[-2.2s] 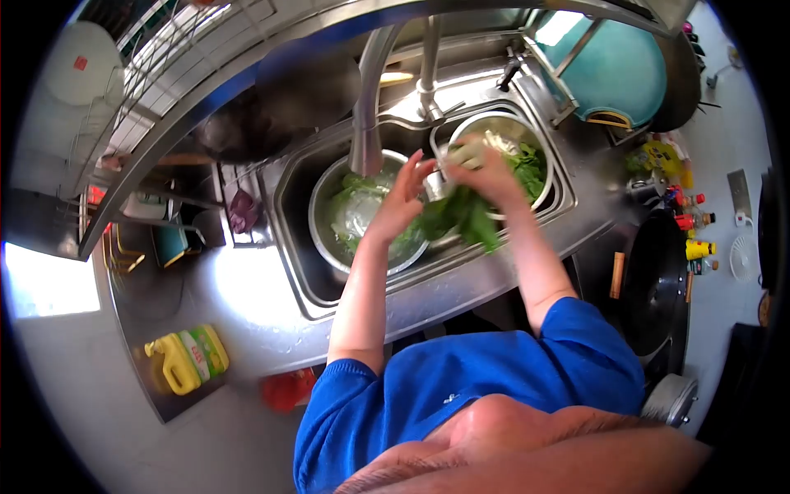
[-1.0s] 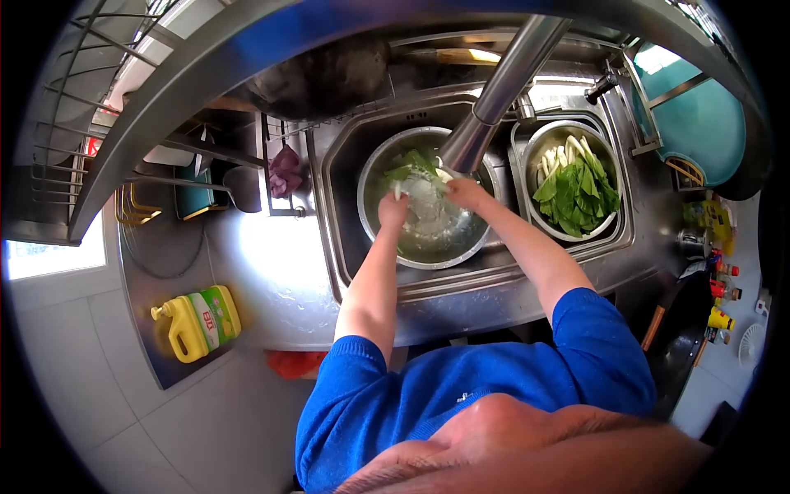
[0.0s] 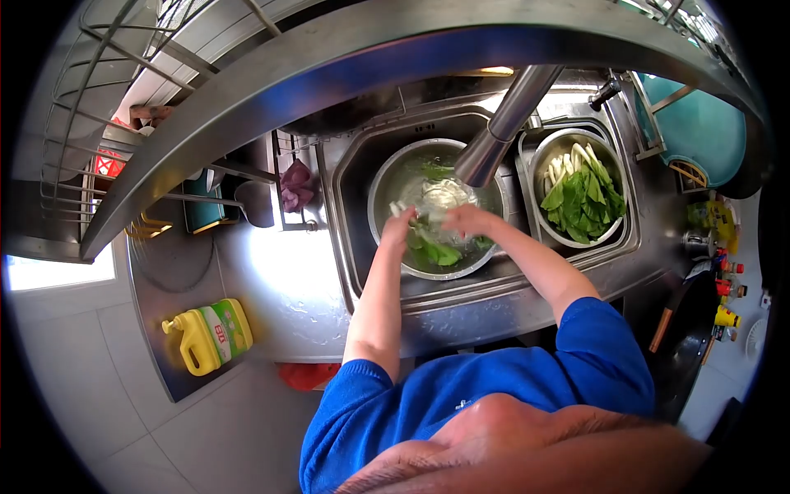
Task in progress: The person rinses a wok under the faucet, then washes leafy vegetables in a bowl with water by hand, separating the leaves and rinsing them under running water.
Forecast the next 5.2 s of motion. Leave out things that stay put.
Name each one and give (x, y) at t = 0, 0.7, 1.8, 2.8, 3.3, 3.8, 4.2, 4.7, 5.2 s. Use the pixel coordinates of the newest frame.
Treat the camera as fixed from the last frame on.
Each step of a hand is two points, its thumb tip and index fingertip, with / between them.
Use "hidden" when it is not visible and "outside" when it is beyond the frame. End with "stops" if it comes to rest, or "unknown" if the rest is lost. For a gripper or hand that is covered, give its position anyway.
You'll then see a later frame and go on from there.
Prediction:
large steel basin: (436, 209) (436, 209) (436, 209) (435, 209) (390, 213) (401, 219) (422, 237) (430, 232) (457, 228)
handful of green leaves: (428, 241) (400, 250) (641, 179) hidden hidden hidden hidden hidden hidden
left hand: (412, 207)/(418, 212) (414, 224)/(415, 226) (551, 210)/(544, 189) (409, 240)/(407, 240) (443, 248)/(431, 262) (385, 261)/(378, 274) (359, 275)/(360, 273) (352, 290)/(350, 280) (374, 266)/(371, 274)
right hand: (448, 224)/(449, 222) (457, 199)/(461, 187) (601, 176)/(614, 161) (489, 219)/(493, 213) (422, 252)/(424, 251) (454, 215)/(453, 203) (554, 136)/(557, 121) (518, 199)/(516, 199) (538, 199)/(535, 191)

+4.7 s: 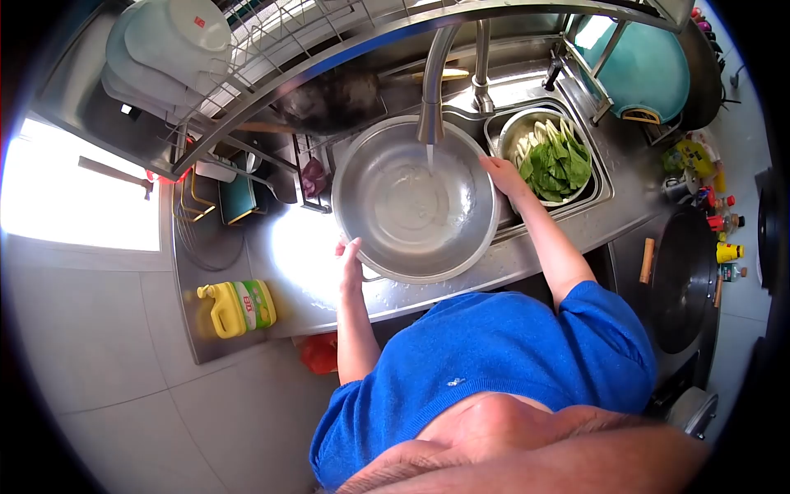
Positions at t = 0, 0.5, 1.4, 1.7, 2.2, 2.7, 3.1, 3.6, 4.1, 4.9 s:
large steel basin: (416, 199) (438, 196) (424, 197) (437, 195) (438, 191) stops
bunch of leafy greens: (553, 161) (553, 161) (553, 161) (553, 161) (545, 162) (546, 163) (546, 153) (438, 197) (449, 196) (449, 196)
curved steel faucet spout: (434, 68) (434, 68) (434, 68) (434, 68) (434, 68) (434, 68) (434, 68) (434, 68) (434, 68) (548, 47)
left hand: (355, 239)/(354, 233) (372, 222)/(370, 229) (375, 222)/(372, 224) (389, 222)/(386, 224) (415, 209)/(407, 213) (542, 149)/(523, 150) (540, 146)/(535, 140) (428, 188)/(414, 185) (401, 143)/(387, 130) (579, 123)/(569, 109)
right hand: (478, 161)/(480, 164) (497, 161)/(496, 157) (471, 179)/(474, 172) (497, 176)/(499, 166) (549, 154)/(576, 141) (548, 157)/(556, 148) (545, 154)/(544, 147) (439, 200)/(456, 178) (554, 177)/(556, 173) (550, 180)/(546, 176)

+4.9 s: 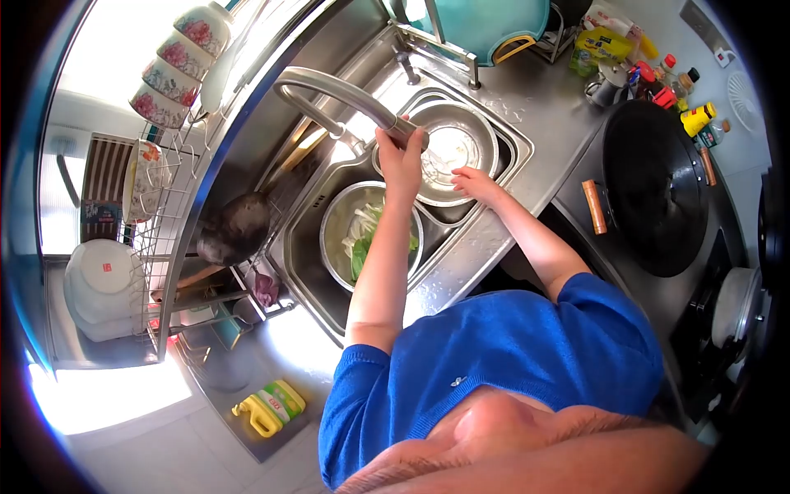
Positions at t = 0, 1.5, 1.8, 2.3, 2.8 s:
smaller steel bowl: (444, 153) (470, 134) (450, 139) (448, 150) (421, 171)
curved steel faucet spout: (333, 86) (258, 163) (266, 170) (278, 177) (278, 177)
left hand: (417, 132)/(401, 123) (315, 219)/(301, 210) (319, 238)/(292, 222) (344, 264)/(331, 252) (347, 269)/(331, 255)
right hand: (455, 178)/(452, 174) (489, 99)/(479, 79) (469, 98)/(455, 81) (479, 112)/(476, 101) (374, 217)/(367, 192)

